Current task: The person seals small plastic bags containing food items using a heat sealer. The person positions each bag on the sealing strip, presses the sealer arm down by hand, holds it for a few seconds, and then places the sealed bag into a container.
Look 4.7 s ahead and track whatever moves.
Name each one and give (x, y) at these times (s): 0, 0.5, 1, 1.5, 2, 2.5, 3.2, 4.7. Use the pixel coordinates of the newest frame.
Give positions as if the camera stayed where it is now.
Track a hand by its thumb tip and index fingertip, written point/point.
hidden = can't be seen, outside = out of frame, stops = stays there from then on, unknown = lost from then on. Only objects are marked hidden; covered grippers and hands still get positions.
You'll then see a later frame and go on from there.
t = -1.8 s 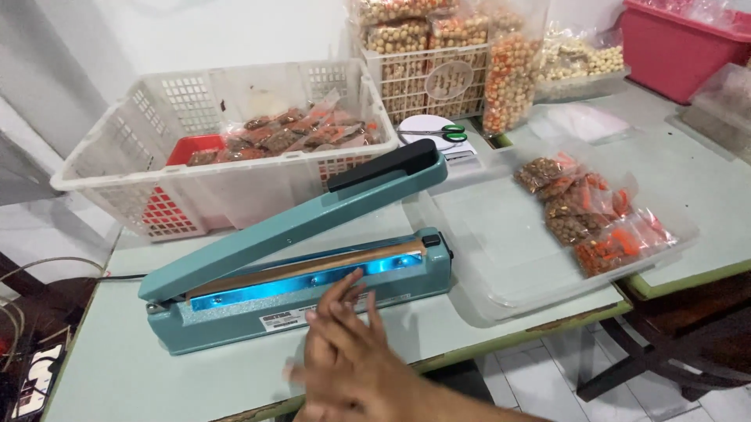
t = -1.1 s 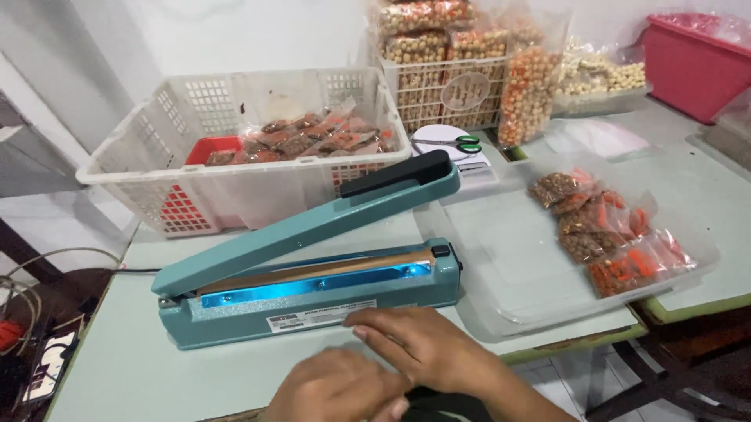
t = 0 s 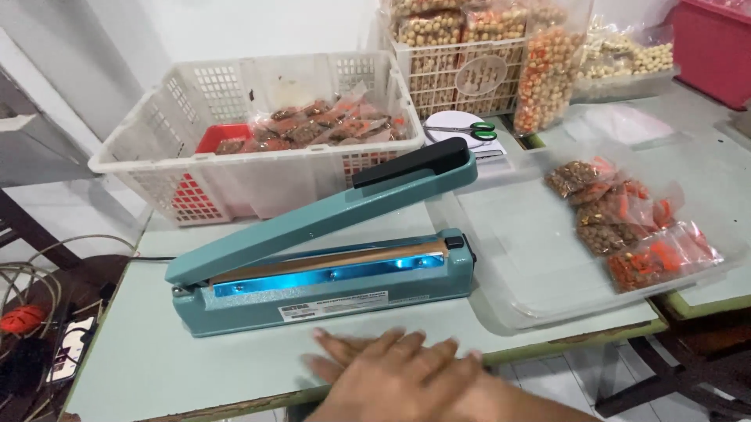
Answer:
small clear bag of orange and brown snacks: (658, 257) (658, 257) (658, 257) (658, 257) (652, 266) (665, 263) (437, 320) (368, 323)
left hand: (424, 375)/(438, 326) (410, 383)/(418, 367) (404, 402)/(412, 392) (359, 347)/(363, 329) (354, 344)/(348, 313) (354, 344)/(352, 318) (380, 358)/(388, 326) (365, 344)/(363, 345)
right hand: (337, 382)/(322, 310) outside/(315, 421) outside/(397, 411) (674, 214)/(710, 180) (685, 264)/(703, 266) (704, 240)/(703, 238) (479, 263)/(468, 262) (369, 345)/(361, 343)

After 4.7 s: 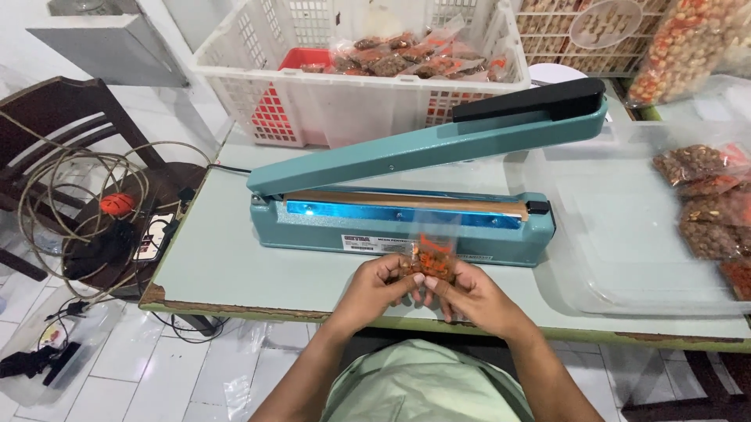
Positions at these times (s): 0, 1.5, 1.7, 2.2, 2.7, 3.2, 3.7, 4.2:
small clear bag of orange and brown snacks: (433, 257) (424, 263) (422, 263) (424, 267) (422, 269) (420, 270) (419, 266) (380, 242)
left hand: (424, 277)/(421, 278) (421, 263)/(424, 264) (419, 260)/(420, 265) (424, 273)/(422, 263) (421, 267)/(420, 267) (417, 267)/(419, 265) (418, 264)/(421, 259) (382, 236)/(385, 233)
right hand: (427, 279)/(418, 276) (437, 268)/(418, 251) (438, 268)/(421, 251) (431, 271)/(419, 259) (428, 270)/(418, 260) (432, 266)/(418, 255) (441, 262)/(421, 255) (426, 238)/(409, 228)

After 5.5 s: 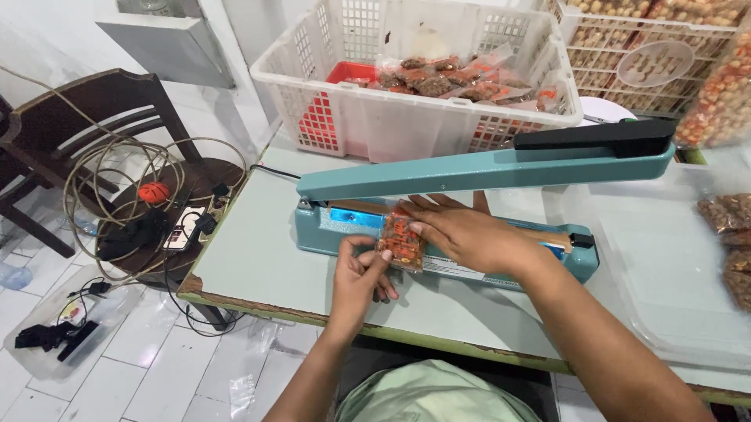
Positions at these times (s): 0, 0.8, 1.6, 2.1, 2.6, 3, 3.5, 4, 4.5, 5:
teal heat sealer arm with black handle: (481, 171) (481, 171) (481, 171) (481, 171) (462, 201) (456, 203) (451, 206) (451, 205) (446, 205) (444, 205)
left hand: (388, 253)/(375, 243) (385, 256)/(389, 232) (386, 259)/(389, 233) (387, 258)/(390, 231) (387, 258)/(389, 231) (387, 258)/(388, 230) (387, 257)/(388, 230) (364, 254)/(368, 238) (564, 277)/(565, 206) (556, 279)/(562, 206)
right hand: (412, 223)/(402, 211) (416, 214)/(403, 208) (441, 227)/(427, 217) (611, 90)/(594, 89) (558, 154)/(556, 143) (563, 154)/(553, 155) (538, 163)/(542, 172) (537, 169)/(538, 186) (555, 179)/(541, 193) (555, 186)/(540, 197)

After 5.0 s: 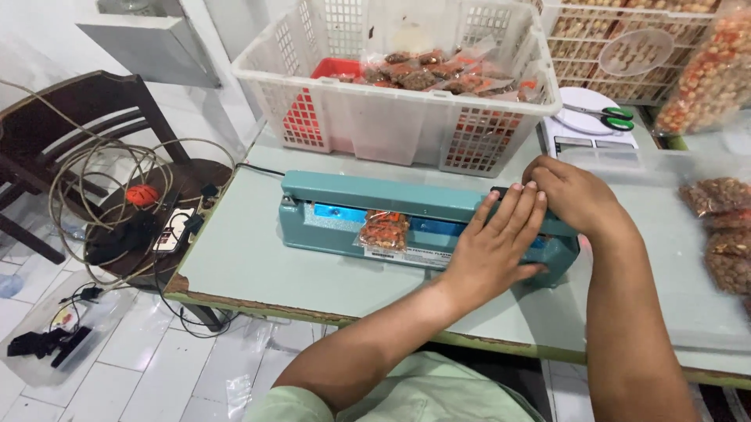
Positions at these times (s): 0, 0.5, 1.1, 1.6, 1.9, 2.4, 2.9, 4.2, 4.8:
left hand: (542, 269)/(545, 196) (546, 268)/(544, 197) (548, 267)/(545, 199) (550, 267)/(545, 200) (550, 267)/(545, 199) (550, 268)/(545, 200) (551, 268)/(544, 201) (473, 268)/(462, 244) (399, 240)/(404, 229)

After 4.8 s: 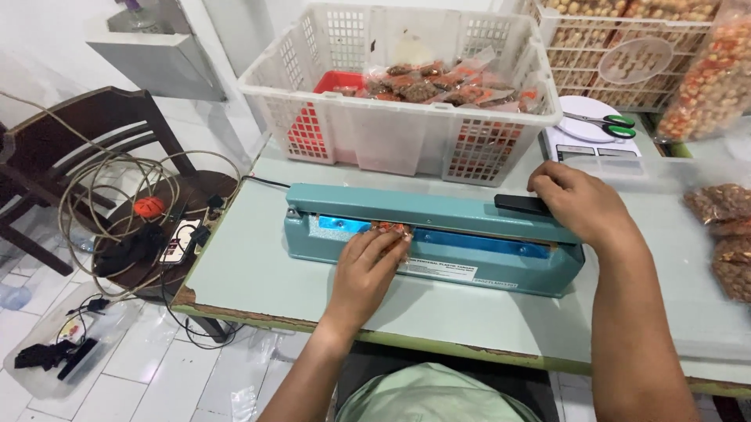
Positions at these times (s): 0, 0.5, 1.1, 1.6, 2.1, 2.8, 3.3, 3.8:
small clear bag of orange and brown snacks: (390, 237) (390, 237) (388, 231) (368, 227) (454, 258) (462, 282) (453, 298) (453, 306)
teal heat sealer arm with black handle: (434, 210) (441, 203) (462, 175) stops
left hand: (402, 251)/(407, 240) (399, 251)/(406, 237) (395, 248)/(402, 235) (368, 235)/(364, 218) (457, 311)/(463, 297) (449, 273)/(448, 270) (446, 277)/(448, 283) (441, 281)/(443, 288)
right hand: (542, 180)/(531, 195) (552, 161)/(546, 170) (618, 145)/(619, 137) (557, 254)/(554, 251) (467, 288)/(441, 261) (477, 274)/(458, 266) (458, 282)/(454, 278) (479, 286)/(475, 287)

